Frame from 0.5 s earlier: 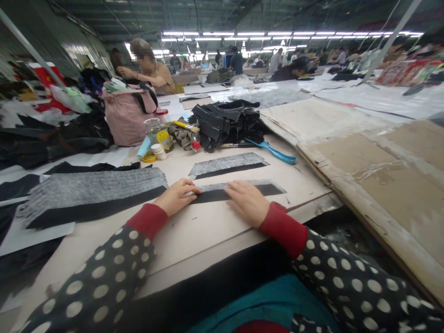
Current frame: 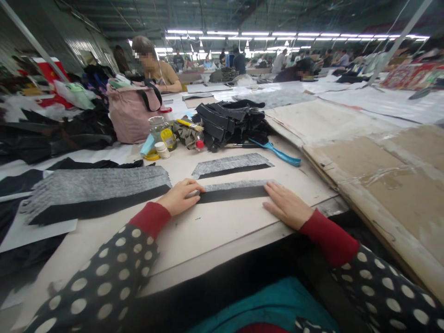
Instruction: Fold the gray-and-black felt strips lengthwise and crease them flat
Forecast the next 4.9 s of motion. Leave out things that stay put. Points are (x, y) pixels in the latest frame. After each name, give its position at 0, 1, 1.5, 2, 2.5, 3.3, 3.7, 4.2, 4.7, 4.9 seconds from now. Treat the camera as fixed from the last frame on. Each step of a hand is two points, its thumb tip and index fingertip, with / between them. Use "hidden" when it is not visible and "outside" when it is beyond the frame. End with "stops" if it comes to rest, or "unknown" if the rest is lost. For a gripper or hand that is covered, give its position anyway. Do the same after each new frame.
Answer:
gray-and-black felt strip: (234, 191) (229, 204) (217, 205) (215, 204) (213, 204) (214, 203) (214, 204) (213, 204) (220, 197) (220, 198)
left hand: (198, 197)/(205, 193) (245, 195)/(250, 196) (258, 203)/(262, 199) (258, 203)/(262, 197) (251, 197)/(257, 196) (250, 195)/(258, 191) (253, 193)/(254, 193) (251, 194)/(249, 184) (248, 187)/(251, 183) (248, 187)/(253, 184)
right hand: (262, 206)/(262, 188) (257, 209)/(253, 196) (269, 188)/(265, 191) (267, 195)/(260, 192) (266, 198)/(258, 197) (269, 200)/(260, 197) (278, 207)/(267, 203) (254, 192)/(259, 194) (265, 185)/(263, 184) (266, 185)/(257, 182)

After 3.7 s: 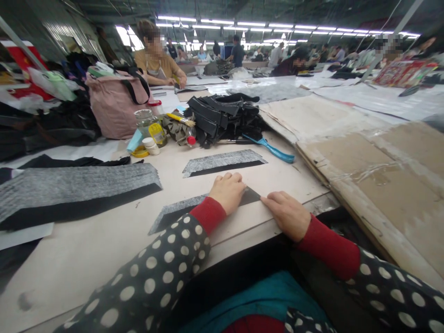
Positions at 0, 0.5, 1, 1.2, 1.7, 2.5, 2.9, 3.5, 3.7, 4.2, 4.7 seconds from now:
gray-and-black felt strip: (205, 203) (204, 202) (212, 195) (212, 196) (213, 195) (230, 193) (228, 192) (235, 193) (233, 193) (234, 193) (224, 196)
left hand: (245, 191)/(247, 190) (243, 192)/(242, 182) (241, 184)/(244, 181) (241, 185)/(246, 181) (242, 187)/(246, 188) (234, 186)/(238, 187) (219, 187)/(228, 184) (214, 190)/(222, 189) (205, 191)/(213, 184) (202, 193)/(209, 192) (191, 201)/(197, 182)
right hand: (270, 205)/(260, 201) (247, 190)/(252, 191) (257, 182)/(256, 181) (259, 183)/(250, 179) (258, 186)/(251, 187) (250, 187)/(239, 186) (237, 190)/(243, 189) (225, 193)/(229, 192) (224, 193)/(227, 189) (219, 195)/(213, 195) (237, 199)/(230, 190)

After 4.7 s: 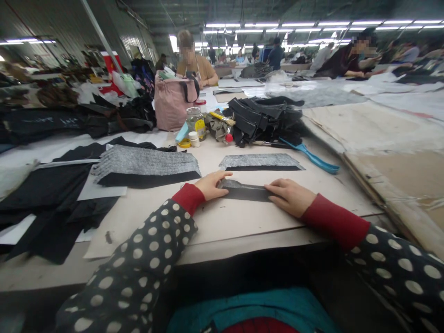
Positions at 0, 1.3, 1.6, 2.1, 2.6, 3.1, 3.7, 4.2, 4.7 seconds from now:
gray-and-black felt strip: (258, 192) (263, 232) (264, 231) (265, 232) (264, 232) (265, 233) (272, 204) (272, 186) (276, 185)
left hand: (226, 191)/(233, 176) (222, 183)/(228, 183) (222, 185)/(229, 186) (229, 180)/(236, 172) (232, 185)/(237, 183) (233, 186)/(238, 187) (238, 187)/(233, 188) (234, 185)/(236, 184) (233, 185)/(236, 188)
right hand: (270, 198)/(263, 188) (239, 185)/(232, 183) (237, 185)/(232, 186) (237, 185)/(233, 187) (245, 180)/(240, 180) (246, 184)/(241, 187) (258, 195)/(255, 187) (253, 187)/(244, 183) (252, 188)/(245, 189)

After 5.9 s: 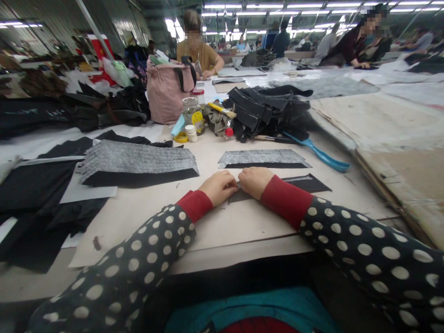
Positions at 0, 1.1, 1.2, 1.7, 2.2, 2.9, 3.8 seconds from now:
gray-and-black felt strip: (279, 186) (279, 190) (280, 190) (282, 189) (285, 191) (280, 195) (261, 181)
left hand: (236, 190)/(235, 190) (236, 189)/(236, 183) (236, 189)/(236, 183) (237, 189)/(237, 187) (240, 191)/(236, 188) (240, 185)/(238, 190) (220, 163)/(221, 168)
right hand: (242, 182)/(243, 182) (247, 186)/(241, 183) (247, 187)/(241, 183) (246, 188)/(242, 187) (244, 190)/(248, 184) (244, 186)/(245, 189) (294, 178)/(289, 182)

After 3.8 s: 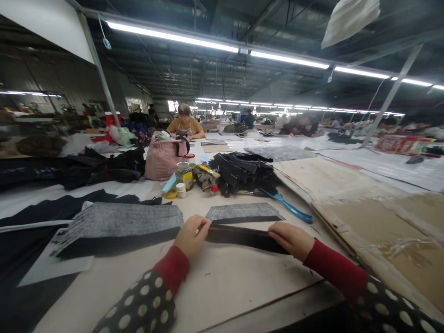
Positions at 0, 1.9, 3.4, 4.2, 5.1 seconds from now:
gray-and-black felt strip: (244, 238) (262, 152) stops
gray-and-black felt strip: (244, 214) (244, 214) (235, 222) (239, 220) (224, 236)
left hand: (208, 222)/(209, 226) (240, 194)/(244, 179) (266, 221)/(264, 219) (267, 218)/(270, 221) unknown
right hand: (270, 233)/(268, 236) (288, 201)/(277, 194) (272, 224)/(269, 226) (267, 227)/(268, 228) (261, 219)/(262, 220)

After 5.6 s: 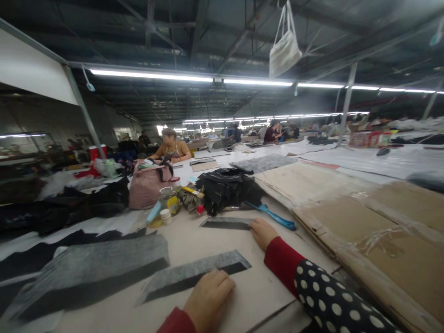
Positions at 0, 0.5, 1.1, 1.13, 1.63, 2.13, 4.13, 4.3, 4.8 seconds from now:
gray-and-black felt strip: (97, 276) (97, 276) (97, 276) (97, 276) (101, 280) (101, 278) (157, 318) (169, 293) (193, 271)
left hand: (229, 287)/(234, 291) (142, 277)/(151, 274) (148, 271)/(152, 274) (149, 270)/(152, 274) (153, 269)/(160, 270) (151, 266)/(158, 264) (163, 330)/(167, 290) (144, 323)/(152, 289) (149, 297)/(148, 299)
right hand: (253, 228)/(249, 229) (251, 230)/(248, 230) (201, 291)/(201, 293) (201, 290)/(202, 292) (164, 289)/(166, 286) (142, 296)/(150, 287) (171, 299)/(166, 299) (194, 270)/(187, 269) (235, 248)/(233, 246)

